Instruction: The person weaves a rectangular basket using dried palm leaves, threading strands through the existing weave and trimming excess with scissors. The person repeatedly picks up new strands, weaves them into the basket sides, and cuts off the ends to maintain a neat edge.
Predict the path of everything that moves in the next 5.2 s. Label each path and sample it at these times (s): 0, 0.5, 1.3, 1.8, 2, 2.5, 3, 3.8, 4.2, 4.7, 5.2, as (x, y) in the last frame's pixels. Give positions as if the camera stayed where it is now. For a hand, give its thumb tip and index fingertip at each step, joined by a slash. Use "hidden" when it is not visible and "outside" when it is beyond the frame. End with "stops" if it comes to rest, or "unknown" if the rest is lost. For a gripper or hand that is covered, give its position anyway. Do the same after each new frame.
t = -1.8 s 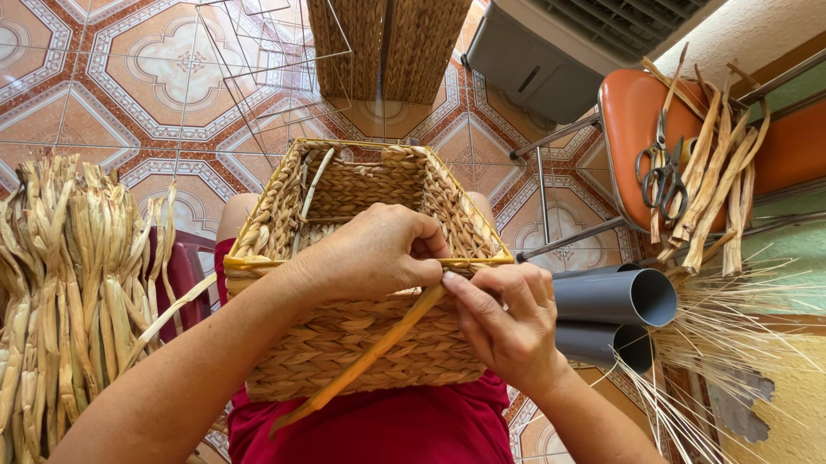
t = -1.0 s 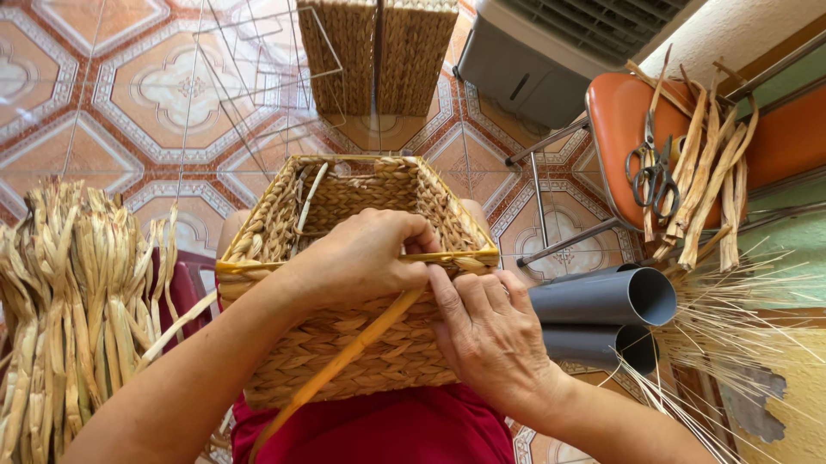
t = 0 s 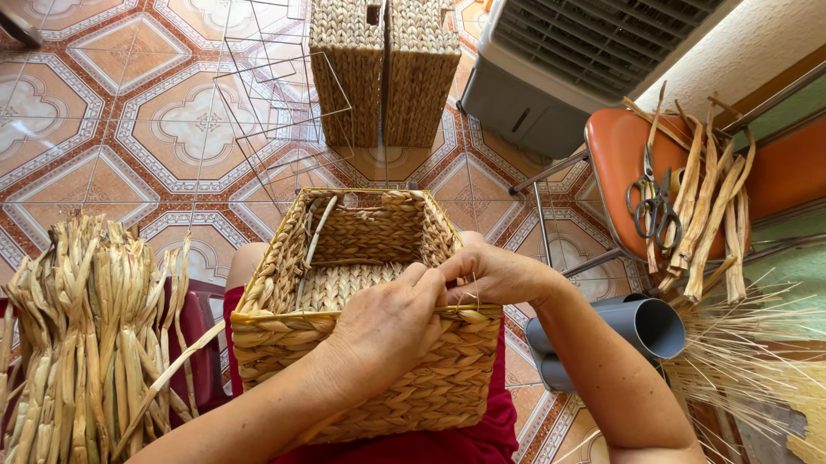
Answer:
rectangular woven basket: (368, 311) (368, 308) (361, 308) (366, 304) (366, 305) (357, 307) stops
dried palm leaf strand: (316, 428) (327, 427) (410, 335) (274, 353) (273, 357) (428, 248) (440, 266) (464, 228) (453, 217) (431, 223) (430, 221)
left hand: (435, 314)/(439, 289) (438, 318)/(440, 288) (379, 374)/(407, 333) (405, 356)/(410, 307) (404, 357)/(410, 302) (409, 294)/(392, 272) (429, 283)/(420, 289) (410, 330)/(434, 299) (418, 344)/(437, 313) (415, 349)/(436, 321) (415, 350)/(437, 322)
right hand: (439, 307)/(428, 302) (438, 304)/(431, 299) (443, 307)/(435, 301) (447, 298)/(410, 284) (435, 300)/(396, 291) (414, 243)/(428, 230) (453, 264)/(449, 254) (493, 186)/(487, 182) (467, 197)/(458, 193) (434, 226)/(427, 226) (428, 241)/(419, 231)

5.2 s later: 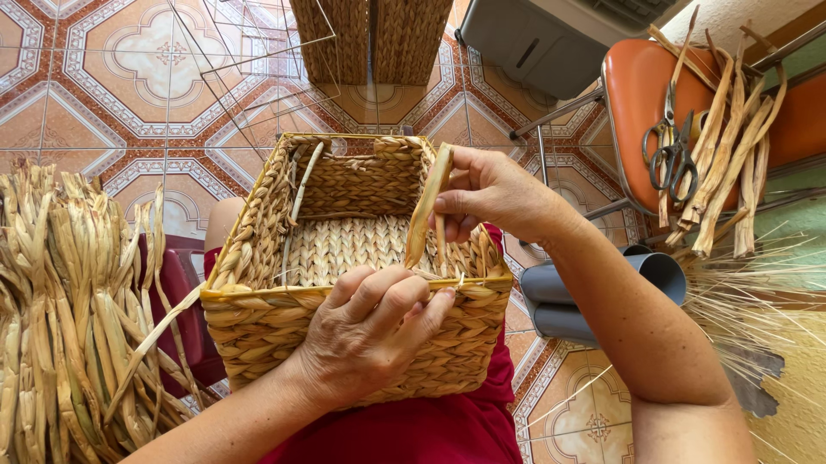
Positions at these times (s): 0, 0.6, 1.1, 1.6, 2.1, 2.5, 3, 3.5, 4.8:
dried palm leaf strand: (436, 178) (429, 169) (440, 158) (421, 249) (601, 150) (637, 323) (479, 360) (458, 328) (447, 283)
left hand: (422, 320)/(446, 290) (427, 324)/(444, 297) (454, 291)/(452, 286) (432, 316)/(408, 256) (447, 288)/(438, 248) (447, 264)/(434, 253) (469, 288)/(449, 263) (463, 285)/(455, 270) (419, 239)/(450, 243)
right hand: (434, 200)/(423, 188) (446, 269)/(422, 242) (464, 240)/(445, 176) (468, 277)/(460, 266) (654, 149)/(585, 160) outside/(777, 391) (525, 362)/(506, 354) (486, 305)/(495, 284) (472, 266)/(469, 242)

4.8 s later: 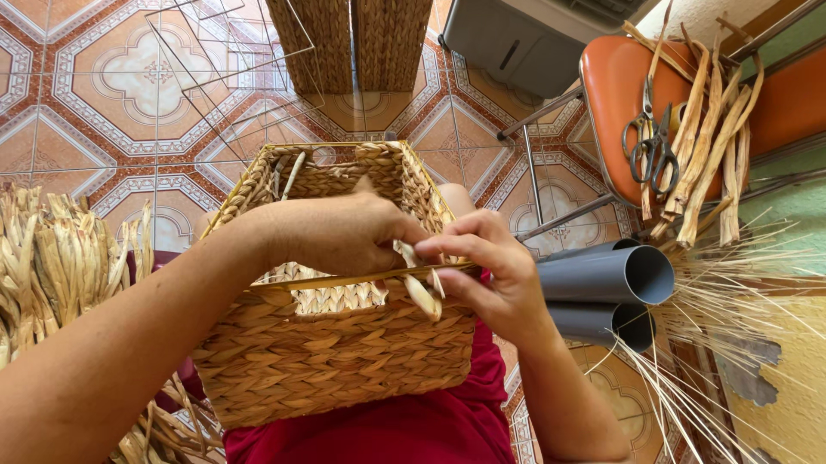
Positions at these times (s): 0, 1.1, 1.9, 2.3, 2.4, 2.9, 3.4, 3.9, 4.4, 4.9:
rectangular woven basket: (338, 284) (349, 270) (333, 261) (341, 265) (347, 272) (344, 280) (343, 284) (345, 285) (343, 277) (344, 275)
dried palm leaf strand: (418, 286) hidden (436, 243) (436, 243) (436, 243) (436, 243) (436, 243) (436, 243) hidden hidden
large black-handled scissors: (659, 147) (659, 147) (656, 144) (717, 139) (658, 243) (542, 264) (539, 268) (586, 246) (489, 347) (469, 345)
left hand: (391, 244)/(422, 247) (438, 257)/(446, 254) (431, 267)/(422, 264) (492, 246)/(491, 235) (479, 236)/(478, 230) (472, 233)/(470, 228) (474, 242)/(469, 237) (400, 169)/(399, 124) (442, 265)/(432, 266) (448, 276)/(429, 267)
right hand: (439, 269)/(436, 245) (488, 226)/(466, 219) (654, 164)/(665, 149) (674, 200)/(694, 157) (637, 267)/(635, 208) (559, 316)/(535, 235) (563, 311)/(533, 234) (564, 289)/(574, 221) (495, 337)/(485, 311) (484, 341)/(472, 311)

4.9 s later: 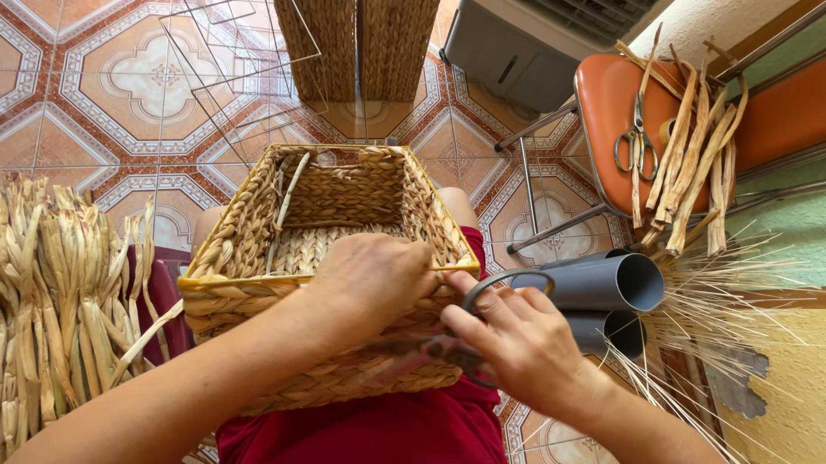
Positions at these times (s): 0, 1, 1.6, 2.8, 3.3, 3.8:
rectangular woven basket: (333, 276) (326, 203) (332, 184) (291, 150) (290, 159) (293, 160)
dried palm leaf strand: hidden (433, 230) (405, 231) (371, 197) (364, 187) (356, 177)
large black-handled scissors: (452, 345) (475, 314) (462, 262) (399, 217) (396, 206) (467, 179)
left hand: (435, 279)/(418, 270) (363, 307)/(346, 304) (347, 280)/(343, 258) (235, 222)/(200, 180) (238, 217)/(202, 182) (291, 223)/(295, 209)
right hand: (469, 343)/(458, 314) (454, 330)/(461, 285) (448, 268)/(459, 258) (390, 224)/(406, 200) (386, 213)/(403, 190) (448, 202)/(460, 176)

